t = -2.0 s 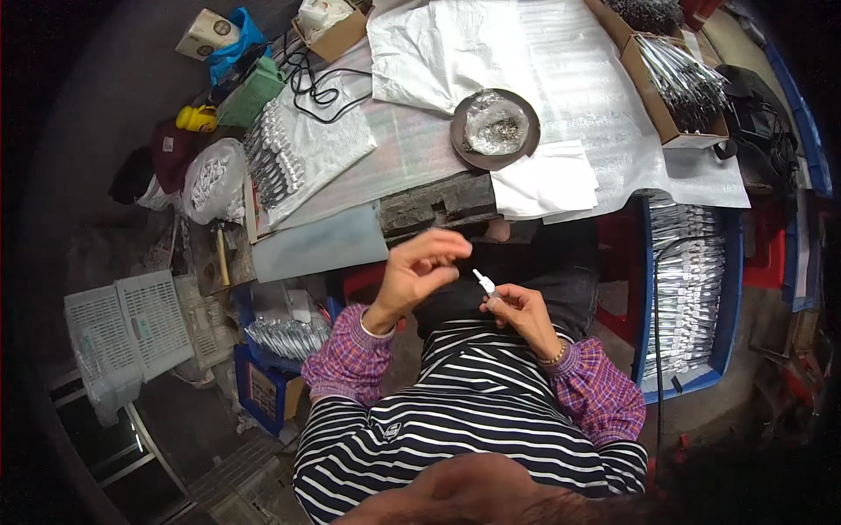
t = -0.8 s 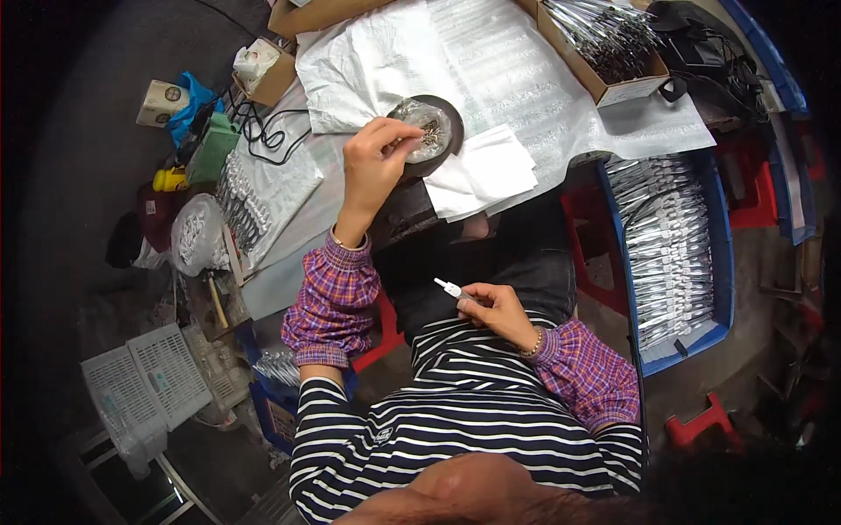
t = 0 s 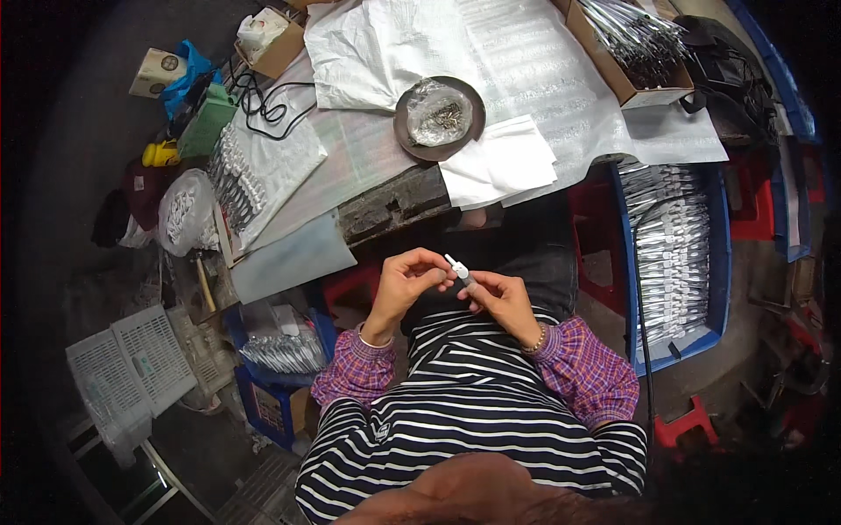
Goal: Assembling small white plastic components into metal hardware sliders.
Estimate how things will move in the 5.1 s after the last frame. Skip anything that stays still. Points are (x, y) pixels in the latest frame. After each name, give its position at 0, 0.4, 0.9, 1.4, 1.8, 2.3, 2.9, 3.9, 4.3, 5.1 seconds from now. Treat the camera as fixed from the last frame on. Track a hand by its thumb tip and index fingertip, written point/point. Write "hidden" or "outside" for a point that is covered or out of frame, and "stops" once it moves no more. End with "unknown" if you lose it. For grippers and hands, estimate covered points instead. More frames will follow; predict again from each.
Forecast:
left hand: (444, 273)/(448, 266) (450, 276)/(451, 268) (455, 278)/(454, 271) (453, 277)/(450, 272) (454, 279)/(452, 274) (456, 280)/(454, 261) (455, 282)/(453, 265) (462, 290)/(464, 267) (464, 293)/(466, 269) (464, 286)/(467, 270)

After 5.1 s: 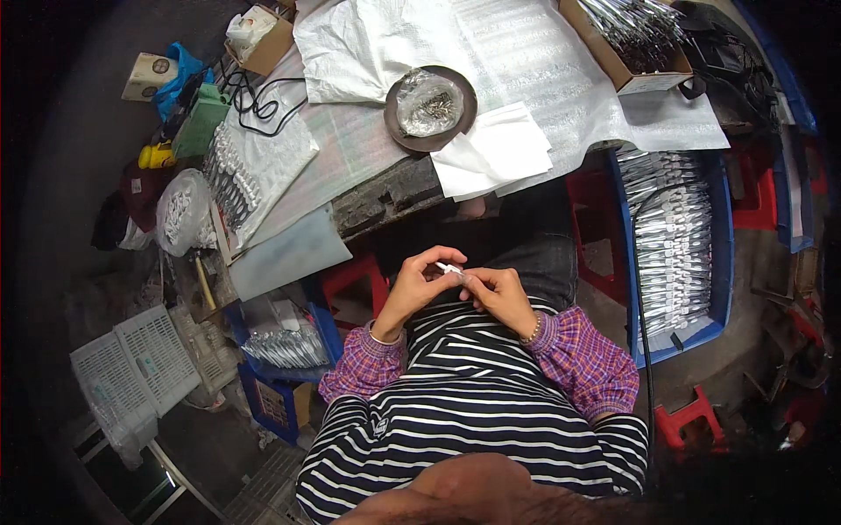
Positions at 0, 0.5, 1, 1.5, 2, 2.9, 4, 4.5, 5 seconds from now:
left hand: (461, 278)/(463, 261) (459, 280)/(461, 263) (458, 280)/(460, 262) (430, 228)/(432, 212) (434, 116)/(438, 107) (404, 106)/(410, 100) (454, 268)/(453, 260) (455, 269)/(455, 262) (456, 268)/(451, 253)

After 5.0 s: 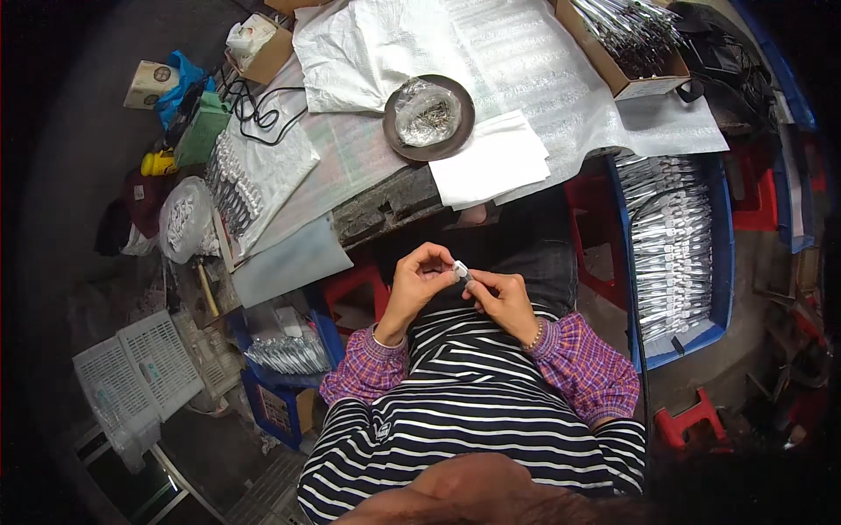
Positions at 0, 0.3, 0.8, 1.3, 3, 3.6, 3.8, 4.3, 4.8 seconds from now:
metal hardware piece with white plastic head: (463, 272) (461, 271) (462, 272) (473, 287) (473, 296) (471, 291) (478, 291) (484, 289) (473, 295)
left hand: (456, 275)/(451, 260) (457, 275)/(452, 252) (448, 269)/(454, 258) (463, 282)/(468, 275) (465, 289)/(466, 285) (460, 285)/(462, 282) (467, 286)/(470, 283) (473, 286)/(473, 281) (460, 290)/(462, 284)
right hand: (471, 285)/(462, 273) (470, 285)/(461, 273) (472, 282)/(461, 274) (472, 287)/(462, 287) (469, 292)/(462, 302) (469, 288)/(460, 300) (477, 288)/(471, 301) (483, 285)/(474, 297) (471, 294)/(462, 300)

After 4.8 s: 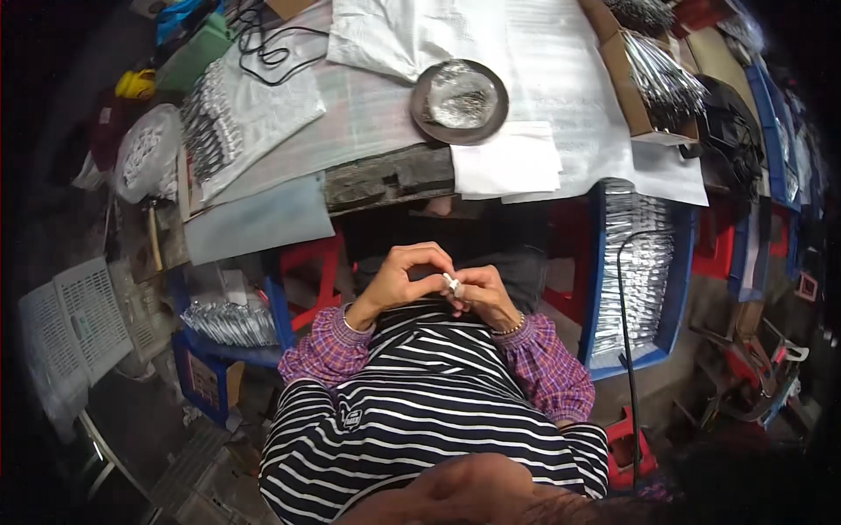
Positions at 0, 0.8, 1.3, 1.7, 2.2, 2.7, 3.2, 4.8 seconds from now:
metal hardware piece with white plastic head: (456, 287) (464, 288) (449, 269) (447, 274) (443, 285) (444, 284) (451, 301) (456, 259)
left hand: (445, 281)/(449, 275) (458, 283)/(460, 280) (443, 265)/(447, 260) (439, 277)/(443, 263) (437, 286)/(439, 275) (438, 286)/(440, 276) (447, 310)/(446, 293) (440, 272)/(446, 250)
right hand: (454, 287)/(441, 291) (463, 286)/(448, 296) (451, 281)/(443, 271) (456, 288)/(458, 273) (452, 296)/(455, 286) (453, 296)/(453, 285) (457, 310)/(446, 302) (459, 268)/(454, 266)

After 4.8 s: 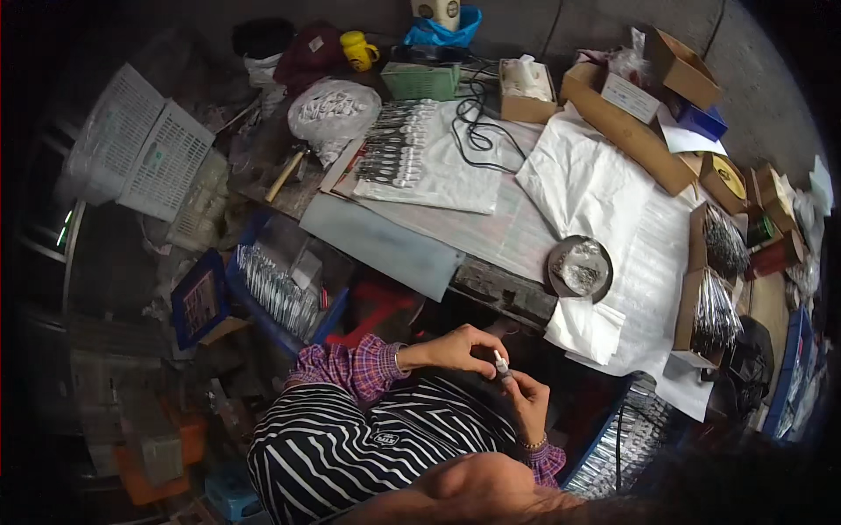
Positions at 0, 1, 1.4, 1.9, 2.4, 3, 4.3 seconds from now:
metal hardware piece with white plastic head: (505, 373) (383, 201) (373, 180) (386, 194) (384, 192) hidden hidden
left hand: (490, 374)/(504, 361) (393, 208)/(396, 194) (381, 188)/(386, 174) (392, 201)/(398, 189) (392, 199)/(399, 186) (367, 186)/(375, 176) (481, 371)/(493, 370)
right hand: (502, 380)/(498, 377) (501, 392)/(493, 377) (496, 390)/(487, 375) (491, 385)/(486, 373) (490, 386)/(486, 377) (519, 405)/(516, 395) (722, 302)/(732, 307)

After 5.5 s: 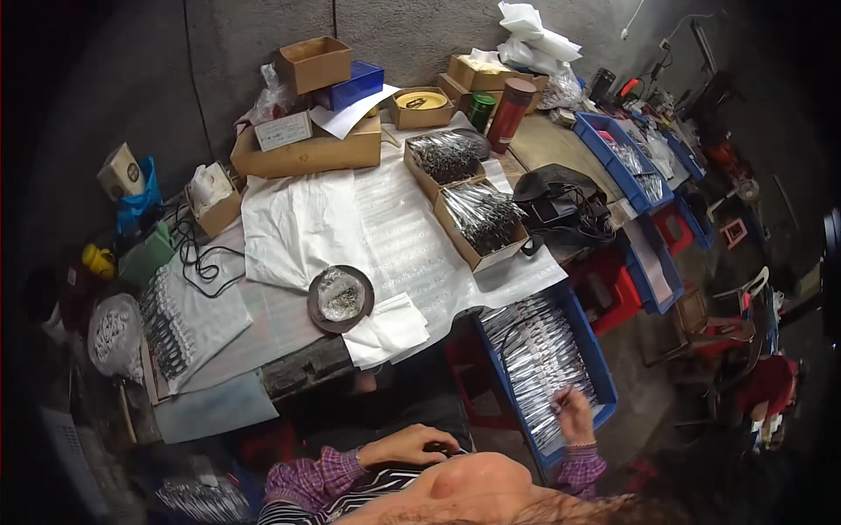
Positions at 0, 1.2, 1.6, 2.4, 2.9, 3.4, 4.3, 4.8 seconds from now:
slim silver metal strip: hidden hidden (386, 391) (384, 413) (380, 419) stops
left hand: (446, 460)/(459, 448) (502, 476)/(535, 458) (367, 396)/(366, 379) (378, 400)/(378, 403) (376, 404)/(375, 409) stops
right hand: (574, 389)/(565, 393) (356, 360)/(348, 368) (393, 385)/(381, 396) (389, 412)/(383, 414) (390, 415)/(389, 417) (381, 427)/(387, 431) (387, 426)/(393, 435) (389, 428)/(390, 429)

